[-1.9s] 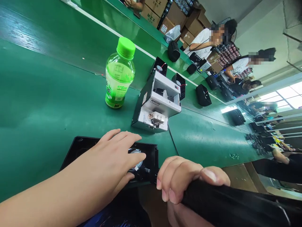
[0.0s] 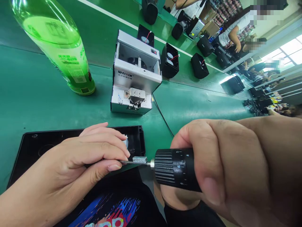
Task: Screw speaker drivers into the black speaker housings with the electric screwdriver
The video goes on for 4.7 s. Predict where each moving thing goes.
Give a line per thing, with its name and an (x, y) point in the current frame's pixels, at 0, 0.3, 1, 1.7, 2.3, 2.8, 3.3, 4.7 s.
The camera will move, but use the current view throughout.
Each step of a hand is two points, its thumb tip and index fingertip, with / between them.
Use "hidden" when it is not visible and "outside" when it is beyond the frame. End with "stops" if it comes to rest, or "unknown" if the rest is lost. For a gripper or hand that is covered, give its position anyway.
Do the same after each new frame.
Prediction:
black electric screwdriver: hidden (229, 179) (177, 165) (157, 198) hidden hidden hidden hidden
black speaker housing with two drivers: hidden (83, 155) (83, 154) (91, 156) (86, 155) (87, 156) (87, 157) (91, 153)

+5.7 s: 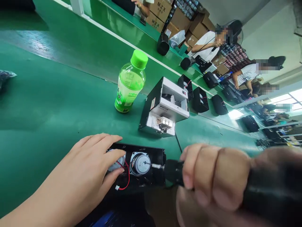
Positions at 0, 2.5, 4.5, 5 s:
black electric screwdriver: (245, 180) (259, 137) hidden (197, 133)
left hand: (116, 161)/(123, 158) (104, 165)/(119, 155) (108, 164)/(122, 160) (108, 165)/(122, 156)

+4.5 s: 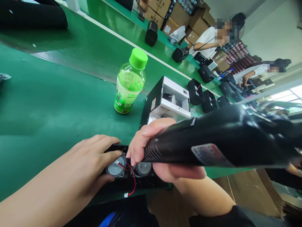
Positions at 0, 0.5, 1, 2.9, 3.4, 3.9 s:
black electric screwdriver: hidden (204, 140) (262, 122) (288, 133) (274, 107) hidden
left hand: (109, 166)/(123, 162) (109, 167)/(122, 158) (107, 167)/(118, 155) unknown

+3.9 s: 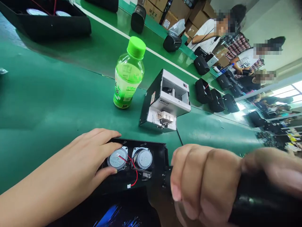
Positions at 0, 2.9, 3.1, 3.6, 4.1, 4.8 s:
black electric screwdriver: hidden (246, 87) (270, 106) hidden hidden hidden
left hand: (113, 159)/(121, 151) (97, 171)/(94, 129) (104, 176)/(97, 129) (104, 166)/(103, 128) (103, 166)/(105, 128) (103, 165)/(108, 127)

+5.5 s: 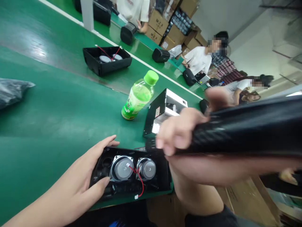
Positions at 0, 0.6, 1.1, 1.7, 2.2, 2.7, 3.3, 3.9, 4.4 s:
black electric screwdriver: (236, 132) (252, 125) (251, 127) (237, 113) (228, 113) hidden (121, 215) (111, 212) hidden

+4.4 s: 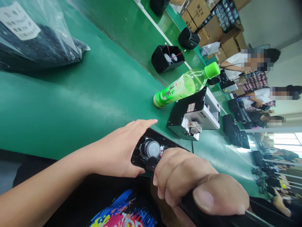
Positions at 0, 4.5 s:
black electric screwdriver: (198, 205) (220, 128)
black speaker housing with two drivers: (157, 153) (178, 35)
left hand: (142, 169)/(156, 122) (118, 152)/(156, 132)

